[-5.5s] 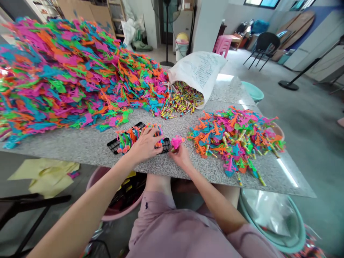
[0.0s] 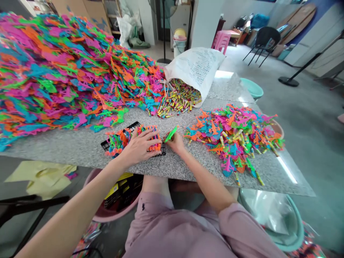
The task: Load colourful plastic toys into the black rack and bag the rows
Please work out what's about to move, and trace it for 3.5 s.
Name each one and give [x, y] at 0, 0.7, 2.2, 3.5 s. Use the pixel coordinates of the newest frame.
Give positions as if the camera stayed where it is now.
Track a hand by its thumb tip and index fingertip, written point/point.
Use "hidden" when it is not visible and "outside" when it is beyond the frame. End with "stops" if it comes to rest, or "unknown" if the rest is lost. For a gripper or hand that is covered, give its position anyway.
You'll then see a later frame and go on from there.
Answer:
green plastic toy: [171, 135] [158, 133] hidden hidden
orange plastic toy: hidden hidden [162, 142] [162, 132]
right hand: [167, 141]/[166, 136] [179, 141]/[174, 136] [172, 148]/[172, 140] [163, 137]/[161, 133]

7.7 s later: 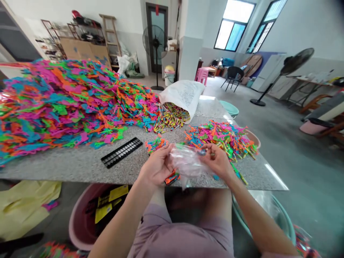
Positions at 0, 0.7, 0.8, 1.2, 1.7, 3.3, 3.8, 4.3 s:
black rack filled with colourful toys: [163, 159] [163, 159] [163, 159] [163, 159] [163, 159] hidden [166, 193] [172, 197]
clear plastic bag: [187, 161] [152, 133] [150, 133] [152, 136] [148, 129] hidden [157, 151] [167, 164]
right hand: [202, 155]/[204, 152] [165, 137]/[167, 140] [167, 140]/[169, 144] [164, 138]/[166, 142] [168, 131]/[170, 132] unknown

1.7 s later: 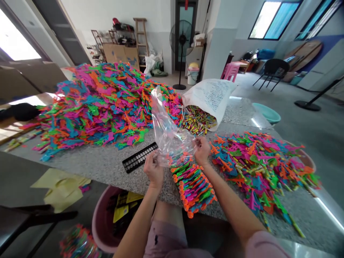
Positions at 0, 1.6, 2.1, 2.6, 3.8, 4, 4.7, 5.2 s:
black rack filled with colourful toys: [191, 183] hidden [193, 239] [195, 233] [190, 234] [192, 236] outside hidden
clear plastic bag: [171, 136] hidden [180, 166] [190, 181] [182, 189] [186, 199] [187, 228] outside

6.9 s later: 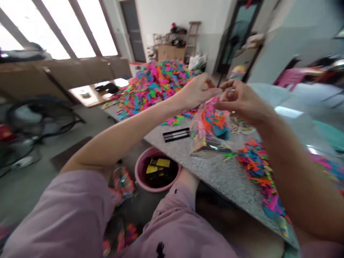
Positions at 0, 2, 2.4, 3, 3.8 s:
black slotted rack: [177, 133] [177, 133] [175, 134] [194, 152] [218, 160]
green plastic toy: [230, 155] [230, 155] [230, 155] [225, 148] [207, 154]
yellow and black card: hidden [154, 167] [167, 158] hidden hidden
left hand: [213, 90]/[208, 94] [157, 167]/[160, 165] [163, 159]/[166, 158] [194, 157]/[198, 153] [223, 180]/[225, 168]
right hand: [212, 103]/[216, 92] [195, 184]/[192, 181] [174, 139]/[177, 133] [225, 154]/[227, 156] [201, 161]/[204, 160]

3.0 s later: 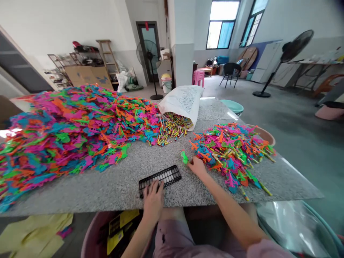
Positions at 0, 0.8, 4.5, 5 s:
black slotted rack: [160, 181] [184, 174] [191, 175] [191, 175]
green plastic toy: [185, 158] [171, 177] stops
left hand: [161, 190]/[164, 181] [198, 194]/[194, 179] [177, 188]/[177, 187] [177, 190]/[175, 188]
right hand: [188, 163]/[190, 164] [170, 189]/[173, 184] unknown

